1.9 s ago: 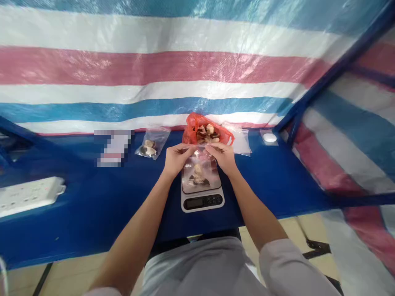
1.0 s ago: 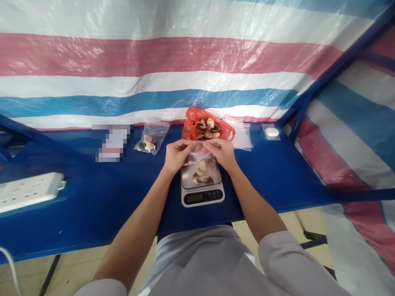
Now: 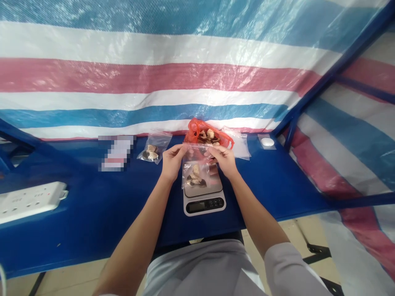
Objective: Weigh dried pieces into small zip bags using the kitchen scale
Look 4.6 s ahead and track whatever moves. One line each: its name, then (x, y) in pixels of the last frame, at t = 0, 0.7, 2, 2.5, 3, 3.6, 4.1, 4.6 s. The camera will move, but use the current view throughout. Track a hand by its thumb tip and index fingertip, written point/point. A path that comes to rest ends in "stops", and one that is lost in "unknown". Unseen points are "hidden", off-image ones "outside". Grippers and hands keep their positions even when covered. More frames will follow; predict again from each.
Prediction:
clear zip bag of dried pieces: (196, 166) (167, 152) (172, 144) stops
left hand: (188, 146)/(190, 148) (147, 144)/(150, 141) (156, 153)/(161, 148) (156, 152)/(160, 147) (171, 154)/(172, 147) (181, 157)/(182, 150) stops
right hand: (208, 148)/(206, 151) (170, 137)/(167, 138) (165, 154)/(162, 154) (168, 153)/(163, 152) (189, 157)/(181, 153) (234, 154)/(230, 147) (232, 155)/(229, 150) (232, 155)/(229, 152)

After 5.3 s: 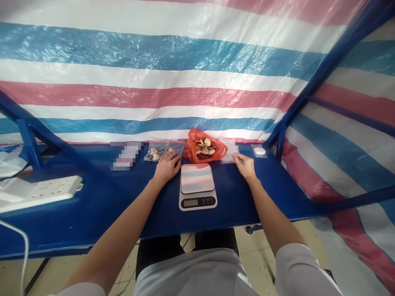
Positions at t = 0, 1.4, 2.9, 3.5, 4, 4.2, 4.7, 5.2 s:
small clear zip bag: (231, 154) (200, 153) (189, 169) (190, 168) (190, 164) stops
left hand: (180, 161)/(183, 158) (191, 152)/(189, 151) (190, 150)/(186, 159) (192, 156)/(190, 161) (182, 160)/(176, 163) (188, 162)/(185, 148) (196, 166)/(189, 143) (200, 168)/(187, 142)
right hand: (233, 155)/(231, 155) (215, 147)/(212, 149) (190, 159)/(188, 161) (190, 159)/(191, 163) (197, 157)/(197, 159) (195, 156)/(194, 158) stops

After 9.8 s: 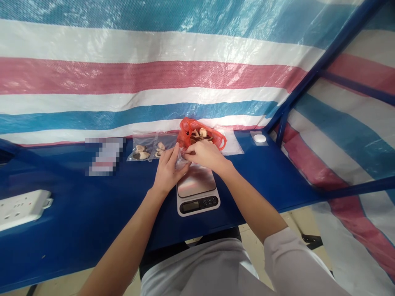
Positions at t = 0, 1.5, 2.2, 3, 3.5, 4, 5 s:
small clear zip bag: (182, 163) (178, 150) (180, 147) (182, 152) (184, 154) stops
left hand: (188, 162)/(180, 142) (184, 149)/(176, 134) (187, 145)/(178, 129) (190, 152)/(182, 133) (192, 154)/(183, 133) stops
right hand: (186, 156)/(191, 162) (195, 139)/(191, 135) (195, 140)/(193, 138) (197, 131)/(194, 130) (192, 140)/(188, 141) unknown

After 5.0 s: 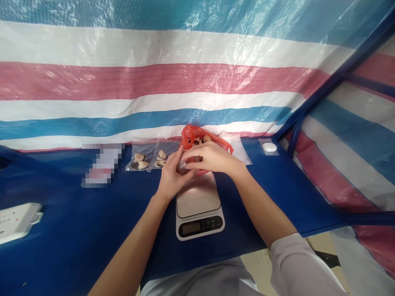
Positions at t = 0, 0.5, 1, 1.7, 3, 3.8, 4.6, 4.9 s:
left hand: (195, 169)/(185, 145) (188, 161)/(179, 146) (189, 163)/(181, 146) (190, 163)/(184, 147) (190, 164)/(184, 147) (194, 169)/(189, 149) (193, 165)/(187, 151) (188, 163)/(180, 148)
right hand: (188, 163)/(184, 165) (205, 152)/(200, 151) (204, 157)/(201, 155) (206, 155)/(203, 156) (204, 154)/(200, 156) (189, 161)/(185, 167) (190, 159)/(185, 161) (203, 155)/(196, 155)

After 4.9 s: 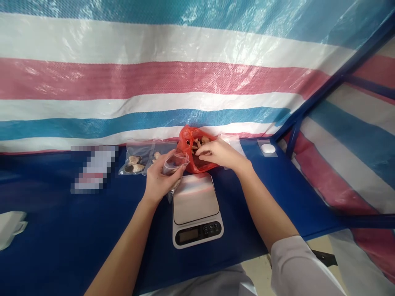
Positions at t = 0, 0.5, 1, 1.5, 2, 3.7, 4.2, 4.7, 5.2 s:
small clear zip bag: (175, 171) (174, 171) (175, 171) (175, 171) (175, 170) (175, 181) (176, 189) (187, 191) (200, 188)
handful of dried slices: hidden hidden hidden hidden hidden hidden (174, 196) (180, 199) (191, 193)
left hand: (186, 167)/(176, 151) (184, 166)/(176, 150) (184, 166)/(176, 150) (186, 166)/(177, 150) (185, 167)/(178, 151) (188, 173)/(182, 151) (178, 172)/(181, 169) (182, 175)/(183, 170) (189, 200)/(188, 179)
right hand: (200, 157)/(194, 157) (200, 166)/(199, 168) (203, 164)/(199, 167) (204, 163)/(201, 166) (202, 163)/(198, 166) (182, 167)/(181, 171) (189, 172)/(186, 173) (205, 180)/(203, 178) (221, 179)/(219, 177)

